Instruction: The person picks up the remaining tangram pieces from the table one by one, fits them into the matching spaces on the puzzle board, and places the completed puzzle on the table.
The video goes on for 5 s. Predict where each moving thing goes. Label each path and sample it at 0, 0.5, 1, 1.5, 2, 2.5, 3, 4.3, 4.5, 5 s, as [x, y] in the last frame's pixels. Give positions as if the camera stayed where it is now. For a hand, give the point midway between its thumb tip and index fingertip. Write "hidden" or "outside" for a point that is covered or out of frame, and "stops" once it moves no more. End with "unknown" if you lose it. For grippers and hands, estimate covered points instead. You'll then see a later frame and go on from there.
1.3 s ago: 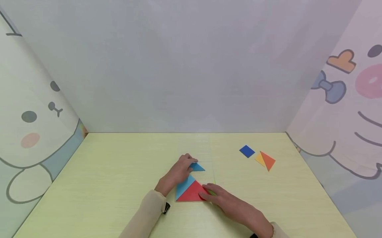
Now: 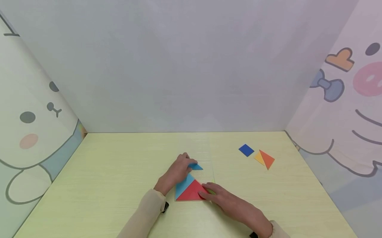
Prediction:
left hand: [194, 169] [192, 167] [189, 167] [191, 176] [190, 181] stops
right hand: [206, 201] [206, 201] [206, 201] [206, 201] [206, 200] [205, 200] [206, 201] [211, 191] [214, 187] [221, 181]

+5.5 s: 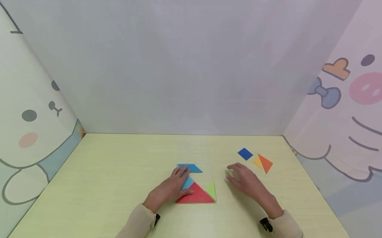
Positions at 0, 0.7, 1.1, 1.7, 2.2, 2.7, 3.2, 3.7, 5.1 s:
right hand: [228, 176] [236, 168] [241, 163] [244, 160] [246, 159] [246, 157] [248, 156] [249, 155] [250, 153]

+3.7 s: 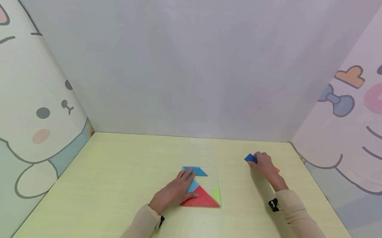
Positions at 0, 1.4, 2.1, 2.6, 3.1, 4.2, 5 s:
dark blue square tangram piece: [251, 159] [252, 160] [247, 163] [242, 165] [236, 167] [222, 175] [212, 182]
right hand: [255, 161] [256, 158] [252, 161] [245, 163] [240, 165] [225, 172] [215, 180]

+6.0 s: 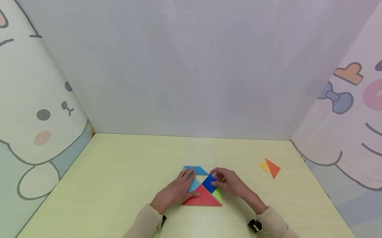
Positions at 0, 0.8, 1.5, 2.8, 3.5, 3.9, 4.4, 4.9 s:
right hand: [212, 182] [213, 183] [221, 179] [237, 174] [246, 172] [250, 172] [258, 169] [265, 167]

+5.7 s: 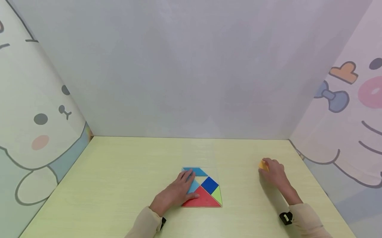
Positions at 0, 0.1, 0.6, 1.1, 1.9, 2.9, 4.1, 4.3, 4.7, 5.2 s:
right hand: [264, 167] [263, 167] [261, 167] [260, 169] [258, 172] [261, 173] stops

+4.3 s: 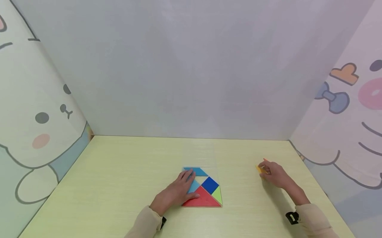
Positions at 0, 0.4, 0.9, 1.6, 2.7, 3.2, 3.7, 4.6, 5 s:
small yellow triangle tangram piece: [261, 170] [260, 170] [261, 171] [262, 172] [254, 171] [248, 171] [243, 173] [230, 174] [223, 174]
right hand: [262, 174] [262, 173] [263, 173] [263, 173] [254, 169] [249, 169] [244, 170] [232, 173] [225, 173]

